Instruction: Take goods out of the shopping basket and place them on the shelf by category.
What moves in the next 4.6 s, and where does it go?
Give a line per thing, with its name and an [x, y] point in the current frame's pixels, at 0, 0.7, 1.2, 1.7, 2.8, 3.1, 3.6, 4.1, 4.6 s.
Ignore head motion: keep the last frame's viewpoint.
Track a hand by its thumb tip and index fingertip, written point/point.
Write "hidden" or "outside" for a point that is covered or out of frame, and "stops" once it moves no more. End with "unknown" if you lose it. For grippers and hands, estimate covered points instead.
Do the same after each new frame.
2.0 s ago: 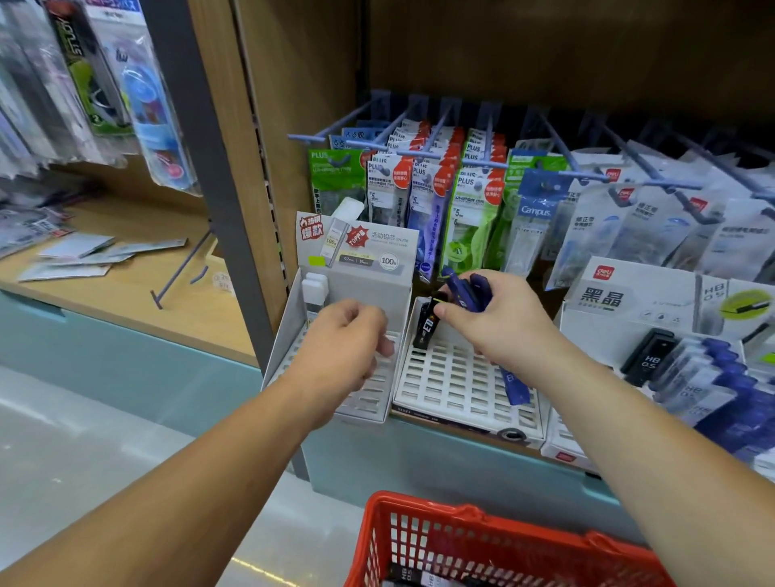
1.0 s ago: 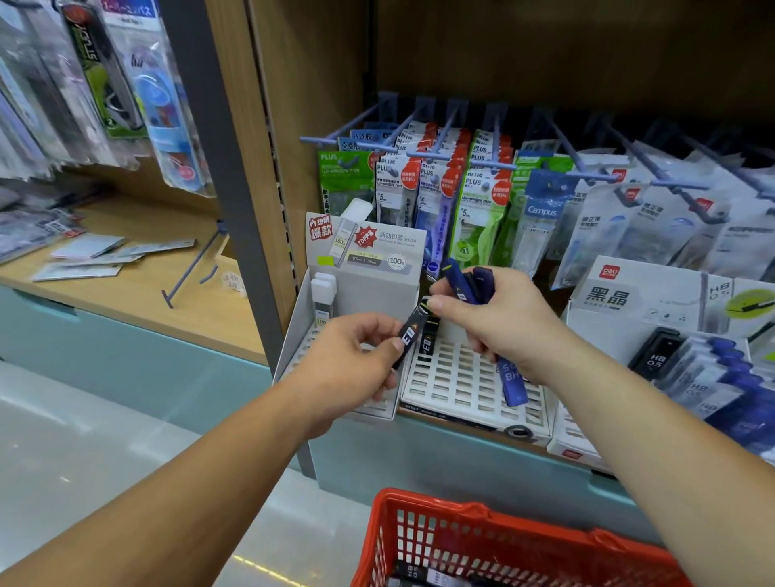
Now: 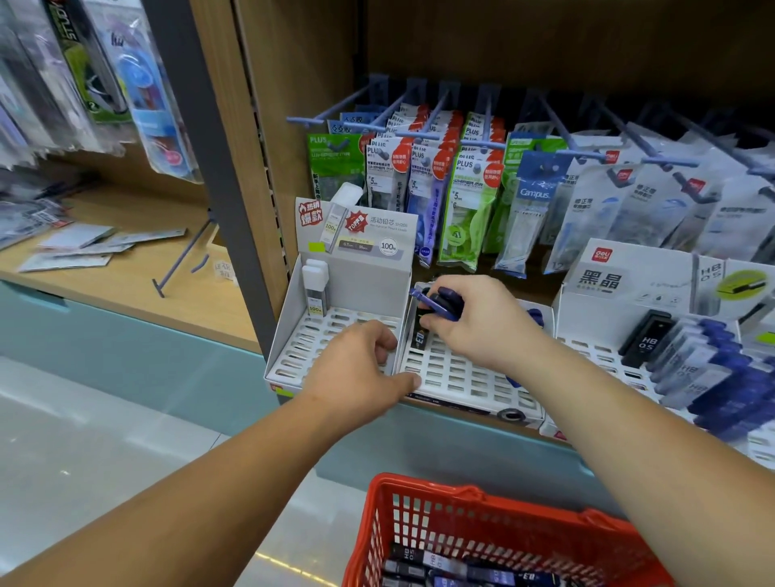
navy 2B pencil lead case: [434, 304] [478, 330] [519, 332] [536, 326] [537, 343] hidden hidden hidden [545, 341]
blue HB pencil lead case: [513, 379] [606, 398] [674, 412] [646, 401] [627, 376] [606, 367] [599, 347] [701, 360] [759, 433]
black HB pencil lead case: hidden hidden hidden hidden hidden hidden [747, 315] outside outside
left hand: [422, 373]/[395, 338] [442, 315]/[450, 309] [490, 309]/[493, 305] [517, 310]/[521, 315] [533, 340]/[536, 328] [604, 346]/[584, 353] [570, 334]/[578, 326] [694, 325]/[703, 313] [753, 414]/[768, 412]
right hand: [419, 317]/[429, 313] [470, 370]/[498, 346] [569, 307]/[570, 336] [603, 280]/[594, 320] [621, 253]/[605, 292] [632, 248]/[610, 281] [698, 262]/[696, 305] [763, 323]/[766, 337] outside

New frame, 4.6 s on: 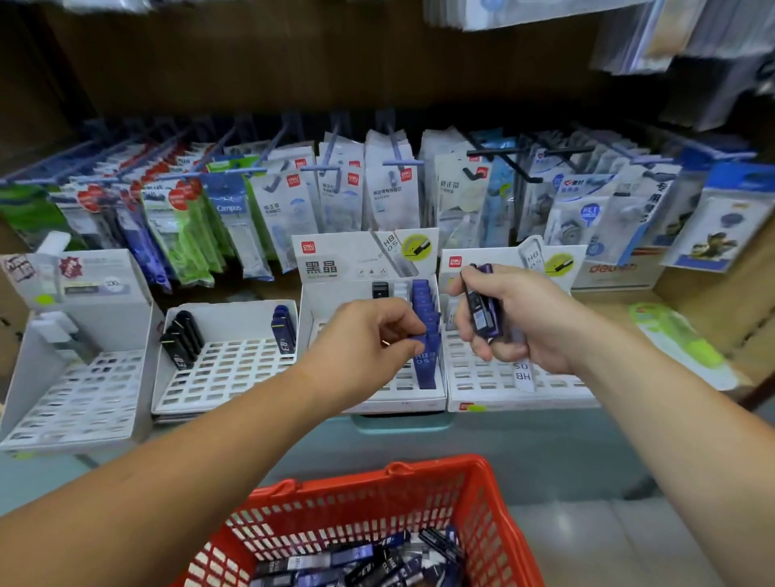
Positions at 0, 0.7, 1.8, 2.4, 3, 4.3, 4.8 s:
black HB pencil lead case: [480, 310] [450, 291] [503, 300] [494, 304] stops
blue HB pencil lead case: [490, 297] [496, 300] [537, 287] [522, 288] [552, 270] [512, 296] [504, 320]
translucent white HB pencil lead case: [522, 367] [532, 371] hidden hidden [565, 354] [458, 296] [446, 272]
left hand: [416, 346]/[417, 342] [431, 265]/[422, 279] [467, 330]/[462, 302] [467, 334]/[462, 297] [468, 315]/[463, 295] [448, 279]/[445, 270] [447, 270]/[453, 283]
right hand: [462, 274]/[453, 295] [455, 297]/[456, 314] [512, 292]/[511, 290] [503, 294]/[502, 292] [529, 252]/[517, 292] [503, 298]/[504, 290] [508, 308]/[502, 290]

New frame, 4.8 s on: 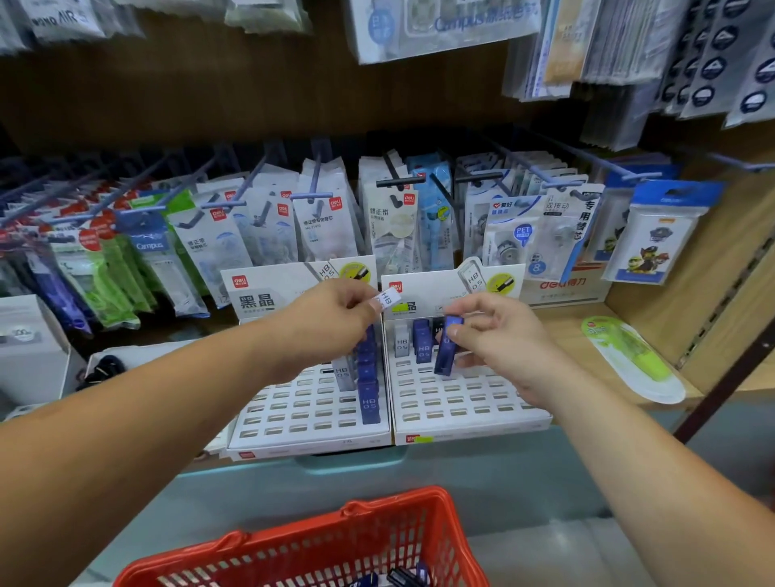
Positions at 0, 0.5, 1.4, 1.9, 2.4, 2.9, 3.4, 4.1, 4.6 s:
blue HB pencil lead case: [447, 346] [428, 351] stops
translucent white HB pencil lead case: [383, 300] [401, 338] [403, 347] stops
left hand: [382, 298]/[389, 311] [403, 317]/[411, 311] [401, 334]/[406, 329] [389, 333]/[394, 313] outside outside outside outside outside
right hand: [450, 333]/[443, 315] [433, 343]/[425, 330] [426, 372]/[449, 358] [415, 377]/[440, 361] outside outside outside/[404, 585] outside outside

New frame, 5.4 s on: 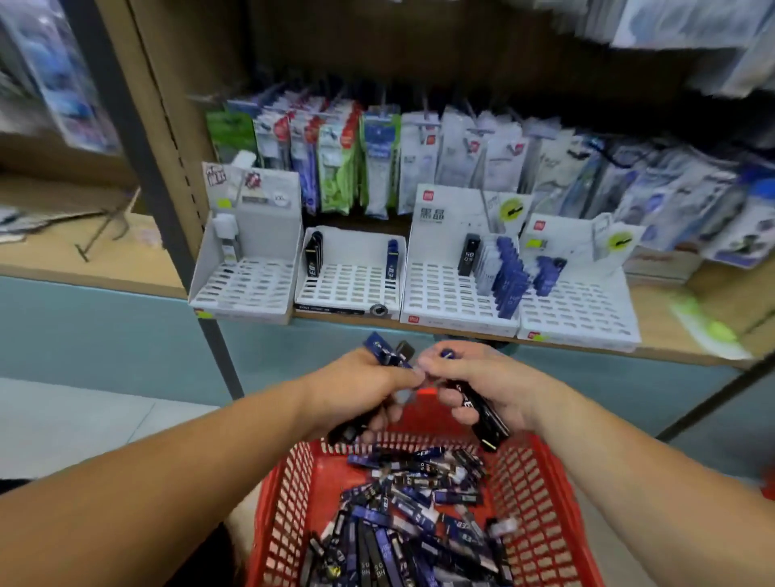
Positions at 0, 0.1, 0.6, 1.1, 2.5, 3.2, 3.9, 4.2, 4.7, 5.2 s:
translucent white HB pencil lead case: [403, 387] [396, 325] [429, 279] [465, 304] [545, 266] [531, 275] [530, 270] stops
navy 2B pencil lead case: [381, 350] [378, 314] [376, 245] [442, 248] [506, 281] [489, 274] [482, 260] [444, 273] [425, 266] [404, 252]
black 2B pencil lead case: [482, 419] [486, 393] [492, 342] [521, 345] hidden hidden [533, 314] [513, 331] [464, 321] [435, 313]
black 2B pencil lead case: [354, 426] [353, 403] [351, 324] [413, 293] [486, 296] [470, 287] [449, 256] [405, 244] [372, 254] [360, 254]
dark grey pencil lead cases with pale labels: hidden hidden [337, 337] [395, 329] [454, 354] [434, 344] [415, 324] [384, 306] [342, 310] [328, 314]
bunch of navy and black pencil lead cases: [470, 396] [476, 366] [496, 325] [519, 327] [591, 261] [563, 274] [538, 289] [506, 312] [466, 296] [444, 288]
left hand: [424, 373]/[401, 406] [429, 337]/[411, 376] [404, 268]/[399, 294] [457, 272]/[451, 292] [517, 302]/[498, 323] [501, 296]/[482, 317] [481, 264]/[469, 288] [433, 242]/[435, 256] [401, 256]/[395, 269] [387, 263]/[384, 271]
right hand: [415, 365]/[418, 368] [419, 335]/[424, 339] [446, 282]/[451, 286] [469, 291]/[470, 300] [557, 261]/[561, 255] [539, 272]/[535, 265] [495, 237]/[498, 251] [447, 272]/[457, 290] [423, 262]/[425, 237] [413, 246]/[423, 243]

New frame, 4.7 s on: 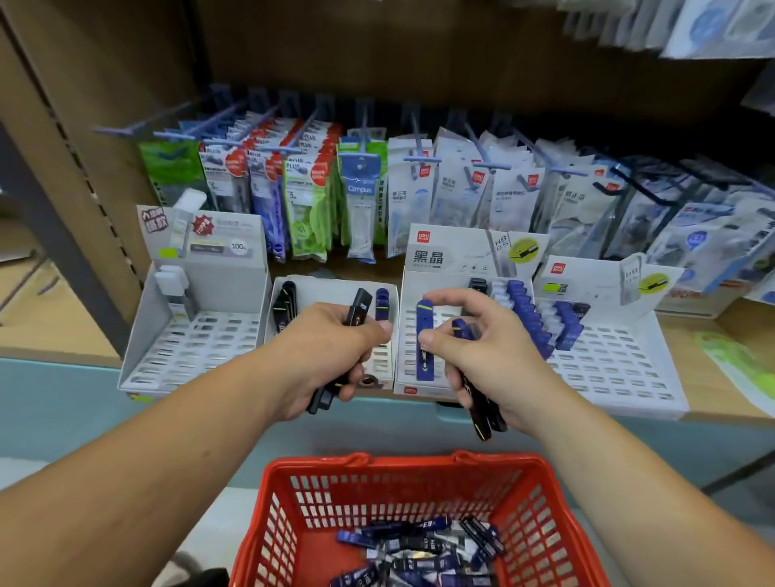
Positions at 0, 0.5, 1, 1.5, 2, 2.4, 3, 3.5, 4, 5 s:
navy 2B pencil lead case: [425, 340] [394, 317] [382, 321] [378, 321] [366, 312] stops
black 2B pencil lead case: [478, 414] [440, 398] [421, 381] [403, 365] [385, 349] [376, 325] [336, 325] [262, 355] [268, 323] [278, 307]
black 2B pencil lead case: [355, 321] [339, 320] [311, 336] [305, 332] [350, 338] [340, 331] [274, 323] [195, 316] [201, 336] [212, 346]
dark grey pencil lead cases with pale labels: [317, 399] [298, 404] [267, 419] [265, 417] [295, 432] [295, 430] [229, 422] [152, 420] [162, 434] [154, 433]
bunch of navy and black pencil lead cases: [480, 379] [449, 363] [426, 315] [408, 309] [404, 325] [401, 326] [406, 343] [304, 330] [305, 307] [337, 329]
left hand: [393, 323]/[385, 338] [375, 331]/[371, 340] [346, 340]/[336, 364] [340, 337]/[330, 359] [380, 338]/[373, 367] [371, 336]/[369, 355] [313, 332]/[314, 344] [237, 323]/[239, 330] [237, 341]/[225, 361] [251, 349]/[236, 371]
right hand: [421, 331]/[422, 299] [407, 308]/[420, 302] [393, 312]/[394, 307] [388, 314]/[385, 309] [389, 296]/[391, 279] [395, 302]/[398, 282] [353, 310]/[365, 293] [259, 348]/[268, 337] [279, 310]/[272, 298] [294, 294]/[291, 298]

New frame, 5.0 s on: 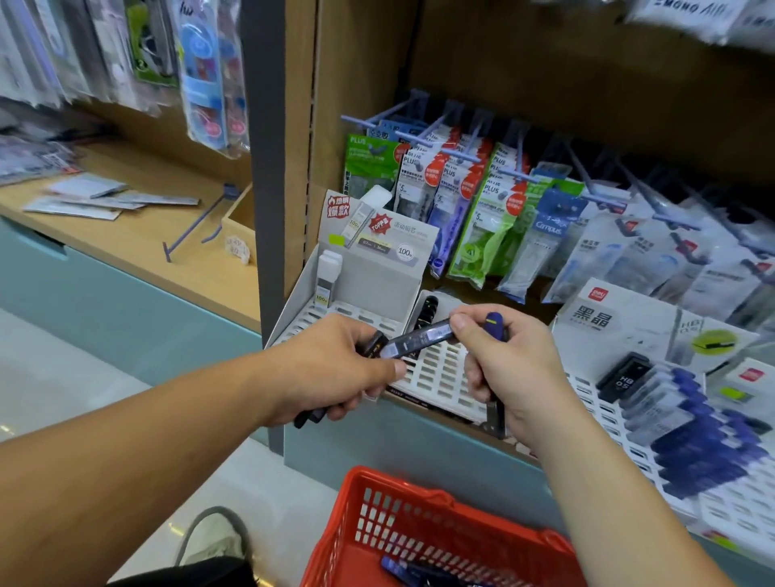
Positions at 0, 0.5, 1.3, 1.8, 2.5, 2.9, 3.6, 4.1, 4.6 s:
black 2B pencil lead case: [372, 347] [375, 313] [476, 376] [464, 358] [440, 321] [416, 335] [416, 347] stops
dark grey pencil lead cases with pale labels: [304, 418] [341, 395] [459, 414] [459, 393] [474, 378] [481, 353] [480, 347] [482, 347] [492, 350]
dark grey pencil lead case: [418, 340] [441, 348] [551, 397] [504, 390] [517, 436] [506, 413] [501, 407] [504, 407] [521, 412]
bunch of navy and black pencil lead cases: [494, 369] [529, 411] [583, 431] [540, 459] [537, 460] [520, 436] [514, 429] [516, 429] [533, 434]
left hand: [408, 363]/[387, 380] [411, 314]/[414, 332] [511, 325]/[517, 362] [467, 287]/[486, 317] [429, 281]/[453, 310] [414, 343]/[418, 370] [407, 326]/[422, 320] [417, 324]/[434, 312] [419, 330]/[435, 324]
right hand: [456, 318]/[452, 322] [470, 348]/[472, 369] [552, 368]/[547, 360] [477, 386]/[482, 382] [487, 388]/[473, 382] [491, 363]/[479, 353] [489, 357]/[480, 346] [491, 357]/[483, 346] [501, 361]/[492, 350]

